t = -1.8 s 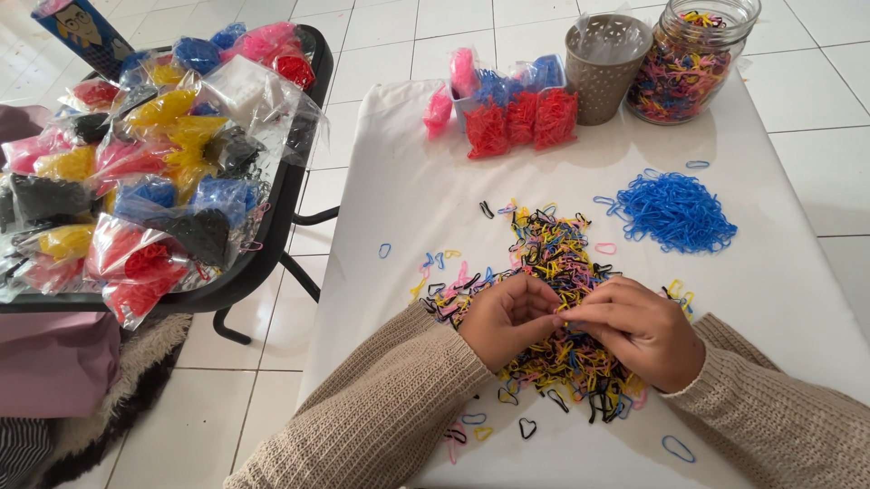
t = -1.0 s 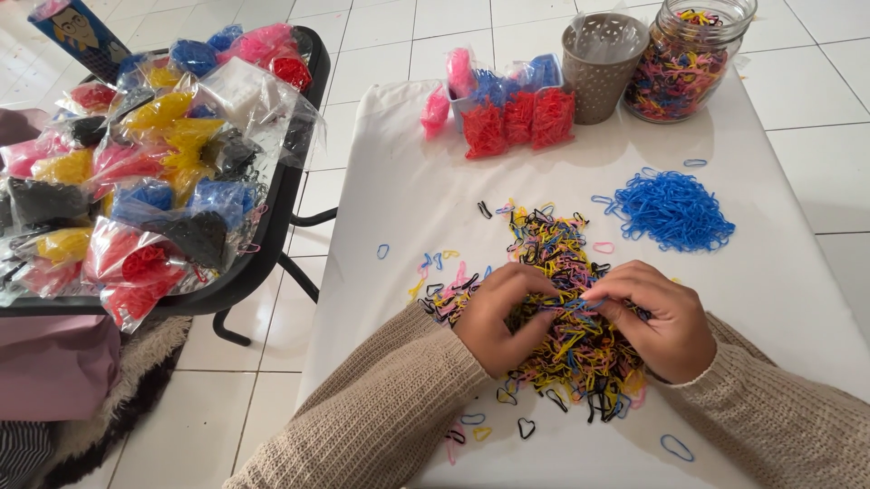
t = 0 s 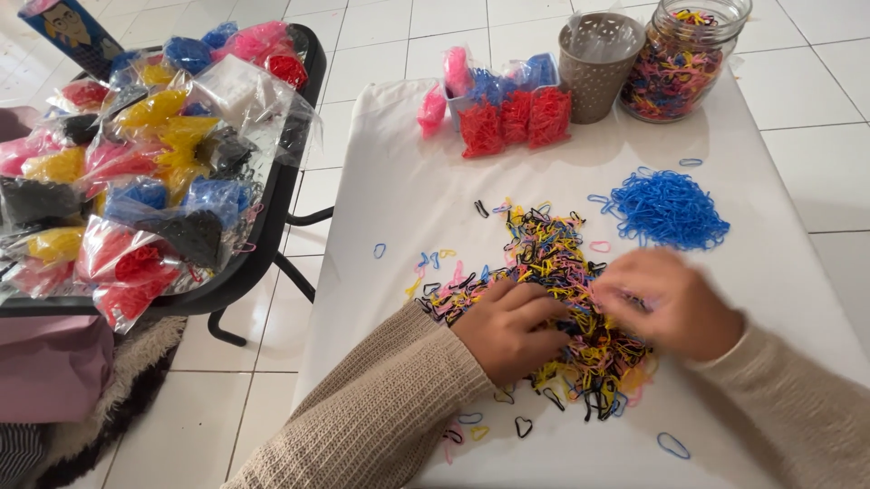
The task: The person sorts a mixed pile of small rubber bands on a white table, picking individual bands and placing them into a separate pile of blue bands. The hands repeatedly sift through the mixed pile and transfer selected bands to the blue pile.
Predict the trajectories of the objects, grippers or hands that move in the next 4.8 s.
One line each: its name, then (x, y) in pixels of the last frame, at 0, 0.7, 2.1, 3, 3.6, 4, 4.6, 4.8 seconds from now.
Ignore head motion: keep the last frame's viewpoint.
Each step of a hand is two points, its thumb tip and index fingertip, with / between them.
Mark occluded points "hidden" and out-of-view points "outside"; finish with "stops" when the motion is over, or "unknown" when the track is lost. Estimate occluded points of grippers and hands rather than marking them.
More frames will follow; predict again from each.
left hand: (565, 332)/(561, 341) (560, 344)/(569, 345) (552, 320)/(547, 313) (558, 328)/(548, 320) (541, 306)/(549, 296) (537, 296)/(542, 296) (554, 314)/(551, 305) (556, 320)/(555, 309)
right hand: (596, 299)/(593, 295) (586, 288)/(576, 278) (576, 307)/(573, 301) (578, 306)/(562, 305) (585, 294)/(585, 291) (586, 302)/(587, 293) (573, 318)/(563, 309) (569, 316)/(559, 313)

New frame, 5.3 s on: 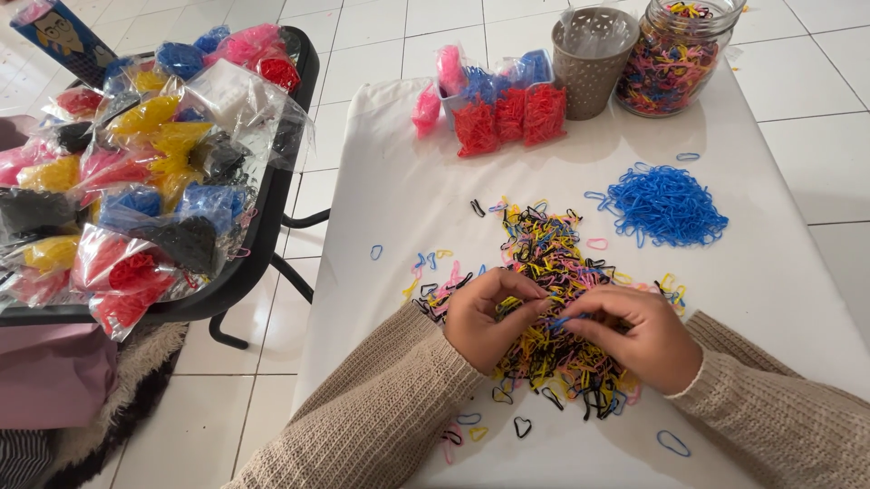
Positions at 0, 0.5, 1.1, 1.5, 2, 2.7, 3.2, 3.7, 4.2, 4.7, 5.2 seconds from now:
pile of mixed-color rubber bands: (557, 312) (557, 312) (557, 312) (557, 312) (563, 314) (559, 314) (556, 314) (549, 339) (553, 339) (552, 346) (554, 337)
small blue rubber band: (559, 322) (567, 319) (588, 288) (678, 199) hidden hidden hidden hidden hidden hidden hidden
left hand: (548, 300)/(536, 294) (564, 324)/(558, 314) (541, 304)/(540, 299) (539, 313)/(547, 309) (500, 294)/(533, 287) (538, 300)/(537, 269) (547, 319)/(525, 242) (531, 313)/(546, 268) (531, 302)/(536, 283) (550, 326)/(558, 304) (526, 295)/(529, 261)
right hand: (570, 318)/(563, 315) (575, 322)/(563, 310) (595, 292)/(586, 289) (685, 201)/(673, 183) (599, 264)/(588, 246) (604, 284)/(581, 262) (554, 281)/(554, 233) (553, 318)/(535, 296) (583, 317)/(576, 309) (573, 320)/(564, 312) (574, 302)/(567, 293)

